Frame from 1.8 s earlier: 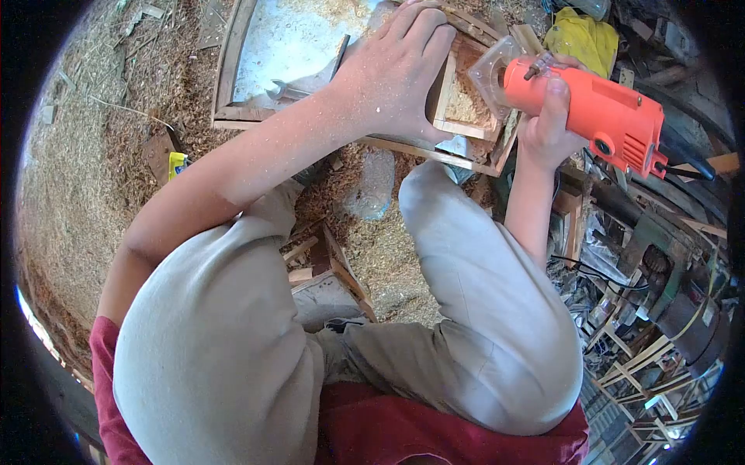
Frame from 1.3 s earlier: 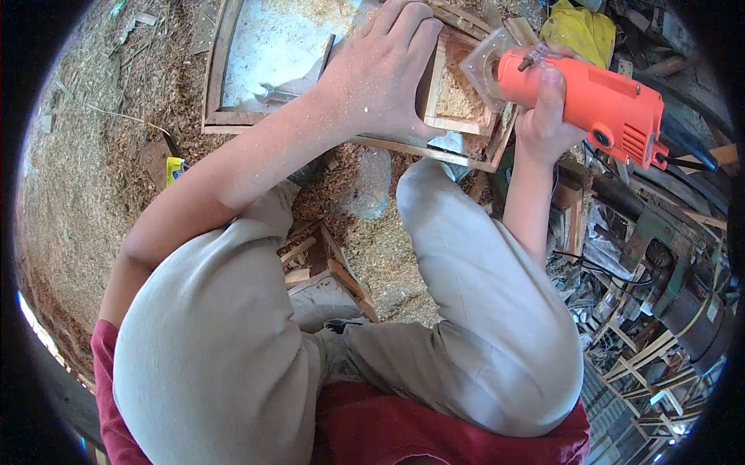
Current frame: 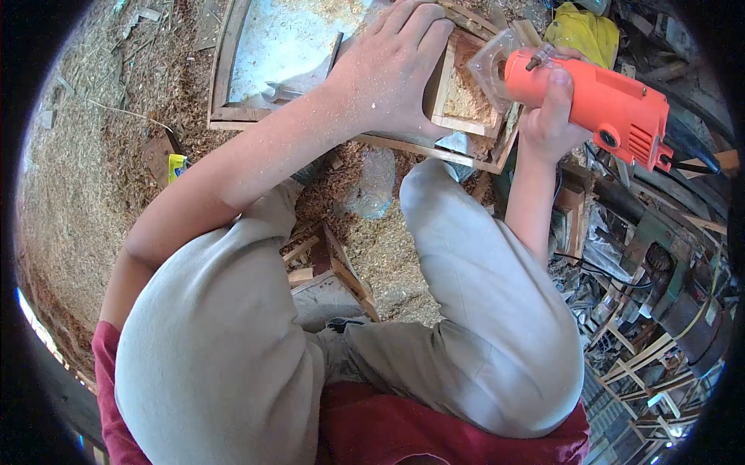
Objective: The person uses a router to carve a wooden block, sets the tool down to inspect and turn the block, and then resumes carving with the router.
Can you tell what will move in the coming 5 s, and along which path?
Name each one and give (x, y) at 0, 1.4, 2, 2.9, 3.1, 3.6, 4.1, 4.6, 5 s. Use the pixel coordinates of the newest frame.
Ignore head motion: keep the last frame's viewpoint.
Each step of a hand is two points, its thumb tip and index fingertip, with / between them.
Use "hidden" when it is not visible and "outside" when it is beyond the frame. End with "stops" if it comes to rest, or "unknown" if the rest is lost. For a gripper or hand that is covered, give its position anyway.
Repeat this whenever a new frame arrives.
right hand: (554, 71)/(580, 62) (556, 70)/(576, 61) (557, 64)/(576, 53) (557, 69)/(584, 63) (554, 66)/(581, 57) (551, 57)/(575, 47) (547, 54)/(581, 47) (556, 64)/(576, 53) (553, 70)/(582, 62)

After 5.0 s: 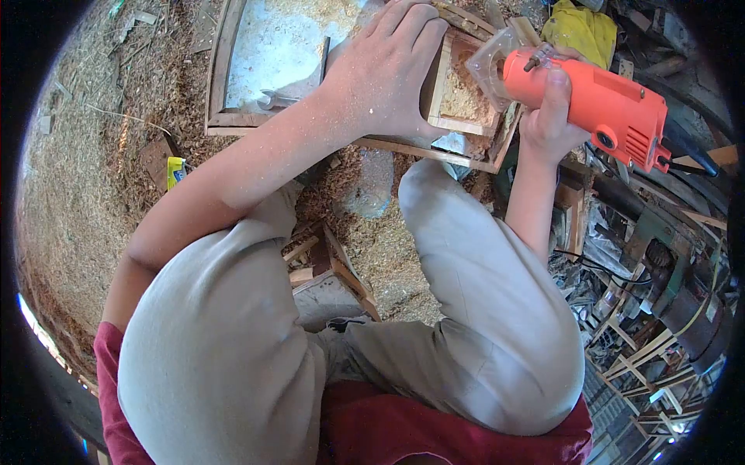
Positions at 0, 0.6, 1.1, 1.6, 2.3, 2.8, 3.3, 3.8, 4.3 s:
orange trim router: (579, 96) (579, 85) (577, 82) (580, 92) (579, 84) (580, 83) (580, 96) (578, 101) (606, 116)
right hand: (549, 67)/(578, 59) (553, 59)/(573, 47) (547, 56)/(575, 46) (550, 62)/(580, 54) (554, 58)/(576, 48) (548, 54)/(585, 48) (551, 68)/(572, 56) (555, 73)/(572, 62) (606, 97)/(617, 83)

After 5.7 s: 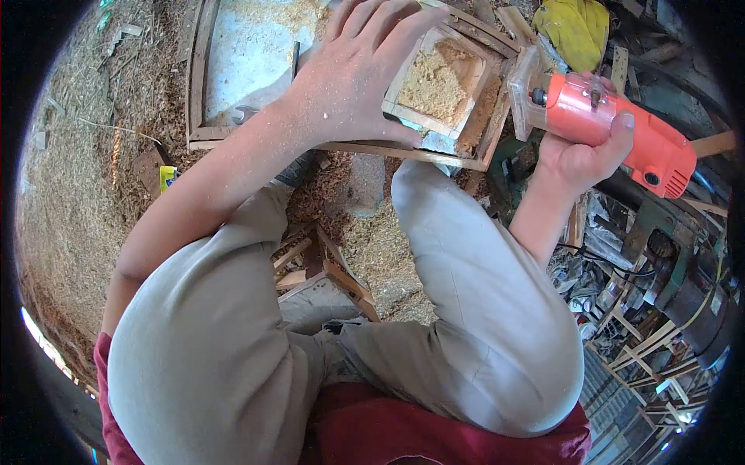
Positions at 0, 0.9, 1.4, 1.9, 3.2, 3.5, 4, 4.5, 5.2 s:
orange trim router: (608, 124) (612, 142) (631, 165) (589, 134) (544, 131) (543, 127) (545, 122) (546, 118) (545, 112)
square carved wooden block: (438, 84) (450, 82) (484, 76) (448, 77) (435, 77) (437, 76) stops
left hand: (424, 127)/(439, 4) (426, 120)/(481, 37) (447, 117)/(534, 46) (419, 113)/(444, 15) (420, 109)/(405, 20) stops
right hand: (631, 119)/(604, 82) (622, 135)/(625, 102) (645, 168)/(652, 135) (570, 125)/(606, 91) (523, 120)/(561, 81) (523, 114)/(555, 77) (525, 107)/(561, 75) (526, 103)/(560, 71) (527, 98)/(562, 65)

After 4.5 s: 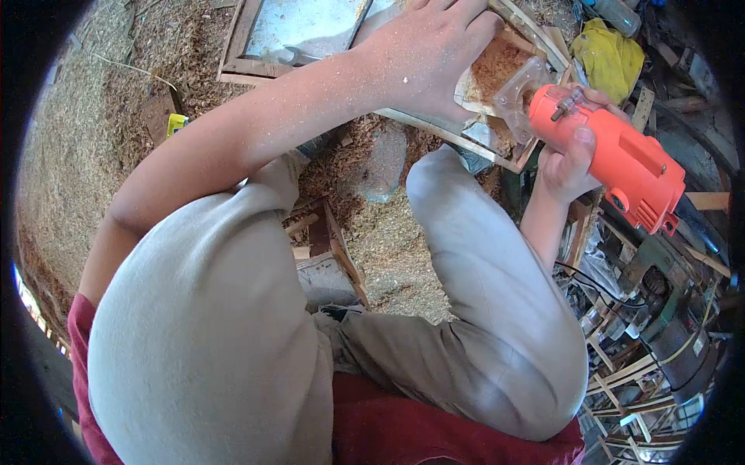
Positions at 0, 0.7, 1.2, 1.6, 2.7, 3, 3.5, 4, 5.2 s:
orange trim router: (595, 143) (598, 138) (599, 133) (619, 143) (705, 302) hidden hidden (689, 341) (570, 82)
square carved wooden block: (501, 74) (501, 73) (500, 74) (503, 85) (522, 109) (522, 109) (522, 109) (535, 115) outside
right hand: (584, 126)/(613, 105) (588, 122)/(618, 100) (589, 115)/(616, 96) (620, 137)/(640, 107) (673, 286)/(711, 243) unknown

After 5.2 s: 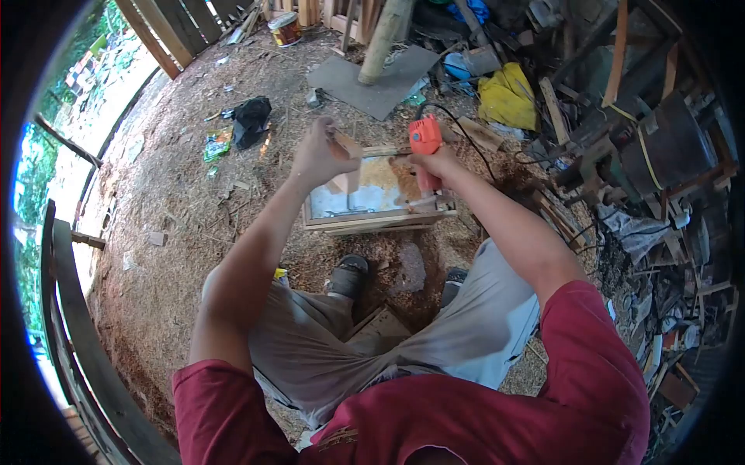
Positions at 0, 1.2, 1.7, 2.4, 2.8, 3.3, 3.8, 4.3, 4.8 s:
orange trim router: (427, 153) (420, 151) (421, 155) (421, 150) (419, 154) (418, 152) (413, 146) stops
square carved wooden block: (343, 157) (334, 171) (336, 175) (337, 179) (338, 180) (346, 179) (361, 164) (366, 169) (368, 174)
left hand: (355, 161)/(329, 121) (333, 192)/(324, 142) (335, 195)/(330, 147) (338, 197)/(334, 149) (338, 199)/(335, 151) (339, 197)/(338, 144) (345, 198)/(342, 130) (342, 205)/(341, 139) (338, 205)/(337, 146)
right hand: (410, 158)/(419, 154) (405, 152)/(415, 150) (405, 154)/(413, 151) (405, 156)/(422, 145) (398, 164)/(422, 142) (409, 165)/(430, 156) (377, 162)/(394, 162) (372, 169)/(381, 167) (398, 137)/(355, 166)

